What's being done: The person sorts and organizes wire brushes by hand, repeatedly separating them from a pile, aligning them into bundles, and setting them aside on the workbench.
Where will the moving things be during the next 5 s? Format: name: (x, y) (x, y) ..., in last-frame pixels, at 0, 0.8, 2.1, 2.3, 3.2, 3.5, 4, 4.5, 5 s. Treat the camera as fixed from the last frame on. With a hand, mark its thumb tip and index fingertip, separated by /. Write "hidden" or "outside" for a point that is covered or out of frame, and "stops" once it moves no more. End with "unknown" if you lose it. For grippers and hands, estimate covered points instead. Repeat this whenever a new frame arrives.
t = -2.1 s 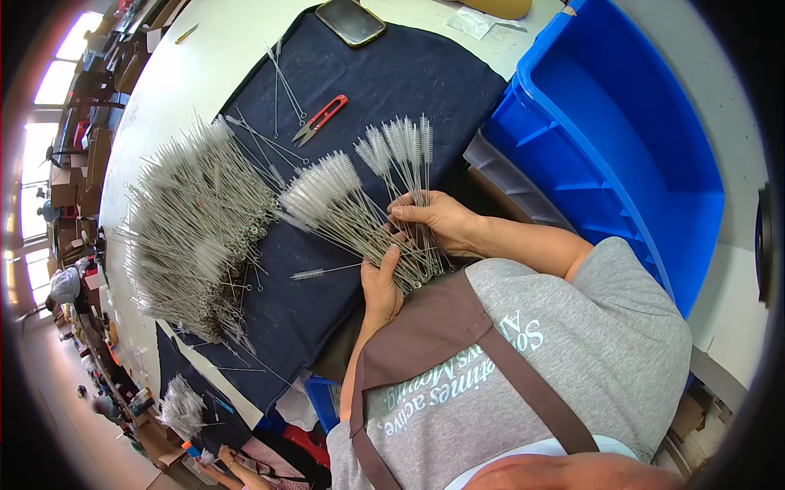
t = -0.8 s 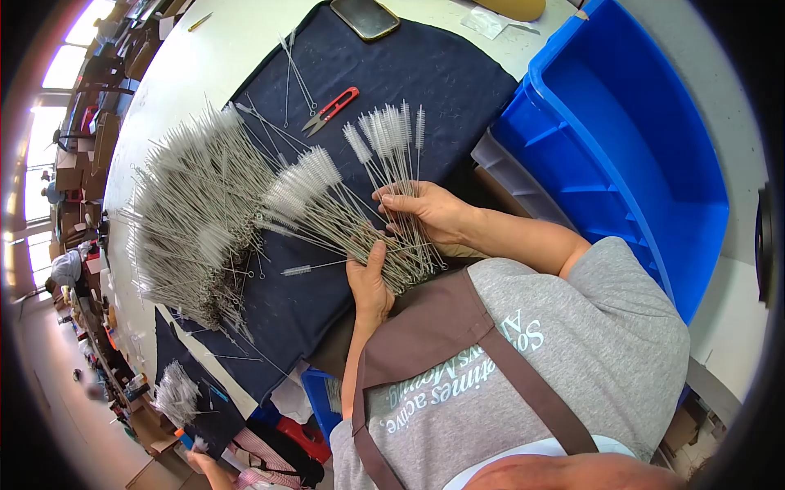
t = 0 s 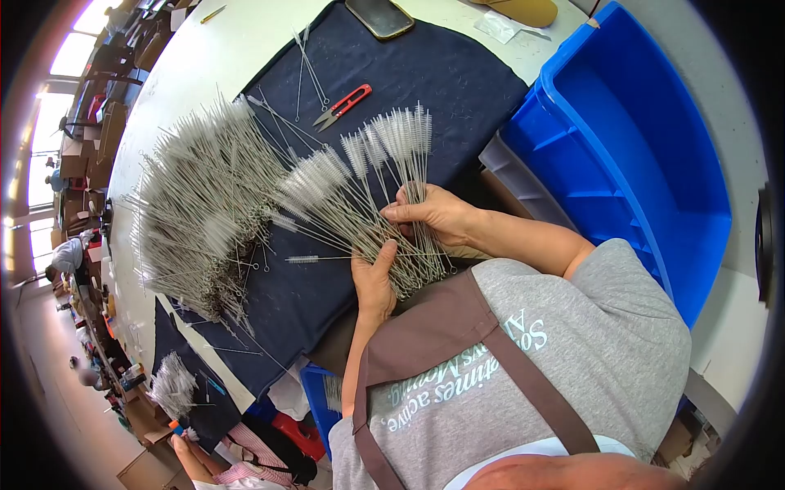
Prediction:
right hand: (391, 212)/(401, 205) (389, 204)/(389, 205) (390, 211)/(388, 206) (387, 213)/(384, 210) (391, 203)/(387, 206) (390, 209)/(390, 210) (387, 211)/(388, 209) (392, 207)/(390, 204) (394, 209)/(393, 206)

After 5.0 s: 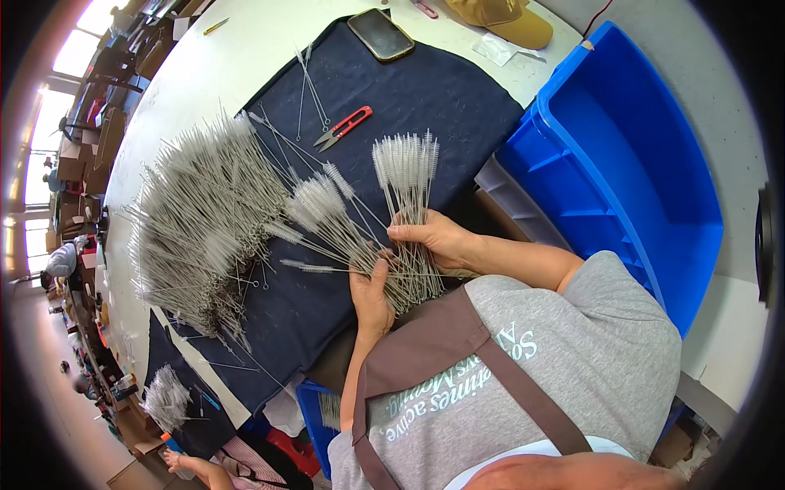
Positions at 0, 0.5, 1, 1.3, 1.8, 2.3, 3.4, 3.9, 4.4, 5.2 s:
bundle of wire brushes: (375, 234) (380, 230) (385, 225) (374, 236) (353, 256) (343, 254) (297, 295) (292, 373) (275, 388) (273, 384)
single wire brush: hidden hidden hidden hidden (341, 123) (386, 103) (271, 90) (224, 376) (235, 358) (227, 356)
single wire brush: hidden hidden hidden hidden hidden hidden (210, 394) (210, 394) (210, 394) (221, 419)
left hand: (381, 260)/(371, 245) (403, 261)/(387, 240) (411, 265)/(406, 244) (404, 279)/(396, 257) (384, 299)/(375, 272) (376, 296)/(370, 275) (334, 334)/(324, 305) (330, 398)/(321, 382) (307, 410)/(302, 393) (300, 402)/(296, 387)
right hand: (394, 231)/(394, 228) (392, 238)/(389, 235) (424, 147)/(418, 118) (352, 167)/(354, 160) (329, 66)/(328, 69) (334, 58)/(342, 66) (210, 99)/(219, 99) (212, 390)/(215, 386) (210, 360)/(203, 354) (220, 412)/(216, 415)

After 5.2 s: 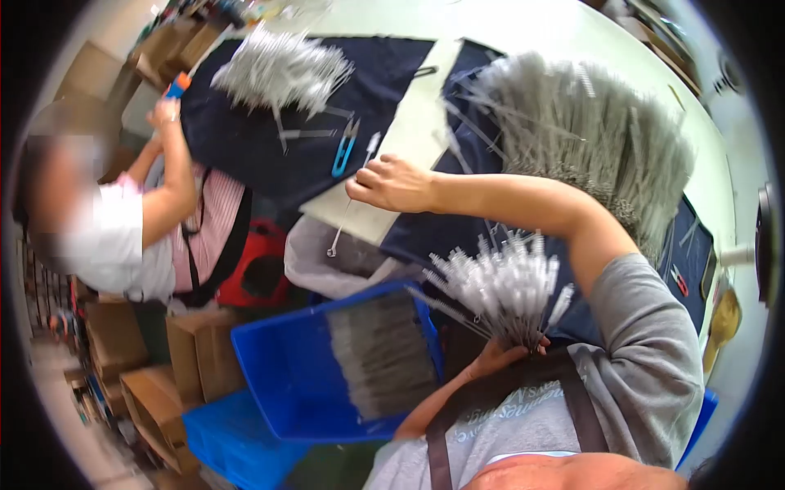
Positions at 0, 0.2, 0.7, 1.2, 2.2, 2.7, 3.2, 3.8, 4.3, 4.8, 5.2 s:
bundle of wire brushes: (508, 296) (510, 307) (533, 322) (616, 315) (641, 323) (663, 325) (663, 314) (658, 309) (669, 325) stops
single wire brush: (352, 196) (300, 222) hidden hidden hidden hidden hidden hidden hidden hidden hidden
single wire brush: hidden hidden hidden hidden hidden hidden (664, 334) (703, 245) stops
left hand: (527, 352)/(539, 338) (527, 359)/(540, 341) (542, 377)/(550, 358) (604, 363)/(607, 345) (622, 364)/(625, 333) (644, 358)/(647, 330) (650, 349)/(653, 324) (649, 347)/(649, 321) (654, 359)/(656, 335) stops
right hand: (370, 193)/(360, 186) (299, 245)/(295, 232) (501, 184)/(490, 169) (619, 358)/(613, 338) (642, 353)/(639, 342) (665, 353)/(662, 338) (684, 331)/(679, 325) (722, 243)/(716, 244) (668, 354)/(667, 335) (677, 356)/(672, 348) (676, 352)/(672, 344)

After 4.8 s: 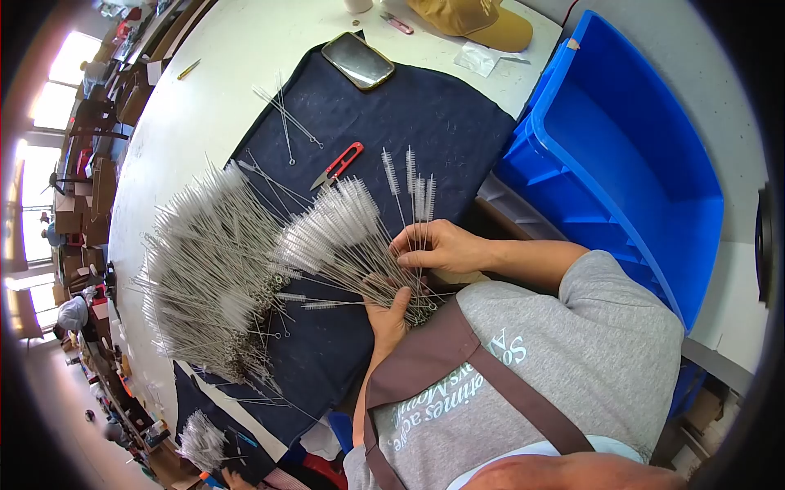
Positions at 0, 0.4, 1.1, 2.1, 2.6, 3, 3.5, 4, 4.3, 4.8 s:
bundle of wire brushes: (363, 254) (362, 248) (370, 239) (367, 242) (364, 245) (368, 243) (365, 245) (364, 247) (362, 252) (362, 253)
left hand: (408, 285)/(384, 267) (407, 282)/(383, 261) (401, 272)/(391, 255) (403, 276)/(385, 261) (399, 280)/(384, 264) (401, 282)/(389, 261) (401, 281)/(388, 260) (405, 286)/(391, 266) (408, 288)/(391, 262) (414, 282)/(400, 260)
right hand: (404, 260)/(396, 253) (401, 253)/(393, 247) (407, 236)/(407, 235) (410, 238)/(414, 235) (411, 244)/(415, 240) (400, 250)/(400, 241) (402, 252)/(402, 248) (408, 261)/(406, 256) (406, 263)/(405, 259) (396, 262)/(394, 254)

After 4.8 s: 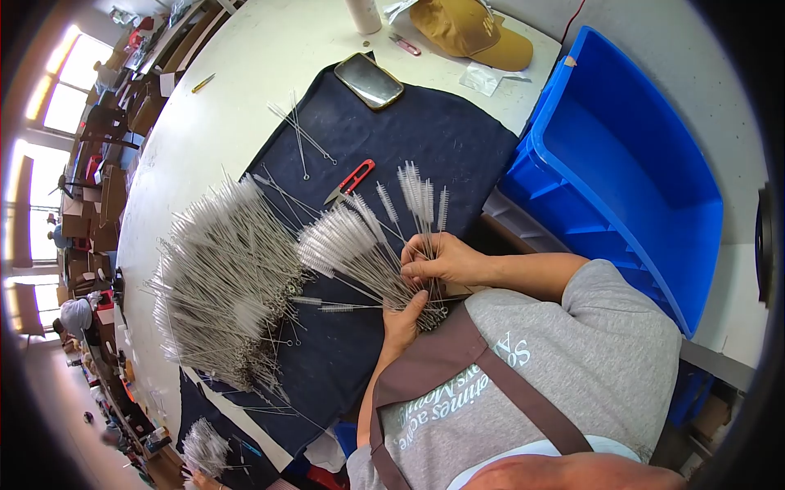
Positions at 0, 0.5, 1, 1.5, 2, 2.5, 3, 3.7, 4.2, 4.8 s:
bundle of wire brushes: (374, 263) (350, 271) (344, 277) (347, 274) (349, 278) (348, 278) (349, 279) (345, 282) stops
single wire brush: hidden hidden hidden (380, 217) (422, 133) (425, 181) (403, 169) (387, 190) (349, 117) (323, 129)
single wire brush: hidden hidden hidden hidden hidden hidden (370, 203) (351, 207) (339, 119) (314, 134)
left hand: (423, 292)/(410, 271) (402, 284)/(388, 275) (398, 291)/(384, 279) (401, 294)/(388, 282) stops
right hand: (406, 271)/(405, 264) (390, 250)/(389, 241) (390, 256)/(383, 245) (353, 171)/(344, 197) (383, 76)/(377, 90) (360, 188)/(361, 185) (350, 159)/(348, 152) (336, 195)/(330, 187) (311, 85)/(313, 94) (296, 77)/(308, 77)

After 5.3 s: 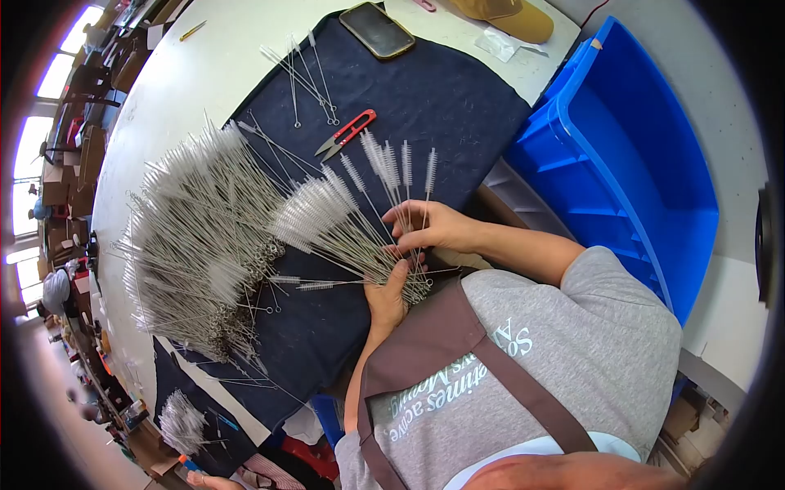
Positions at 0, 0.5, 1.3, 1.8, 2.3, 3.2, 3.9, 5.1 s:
bundle of wire brushes: (347, 238) (350, 246) (314, 272) (285, 443) (282, 350) (349, 248) (313, 289) (338, 307)
small bunch of wire brushes: hidden hidden (436, 162) (259, 376) (307, 320) (415, 219) (404, 201) (393, 296)
left hand: (404, 262)/(395, 248) (405, 270)/(395, 254) (371, 281)/(365, 271) (303, 425)/(296, 421) (328, 352)/(318, 344) (407, 270)/(392, 257) (371, 290)/(355, 284) (388, 332)/(372, 311)
right hand: (399, 238)/(389, 226) (399, 234)/(389, 241) (418, 140)/(418, 153) (249, 390)/(254, 379) (293, 331)/(298, 329) (400, 231)/(399, 228) (378, 204)/(387, 205) (370, 317)/(373, 307)

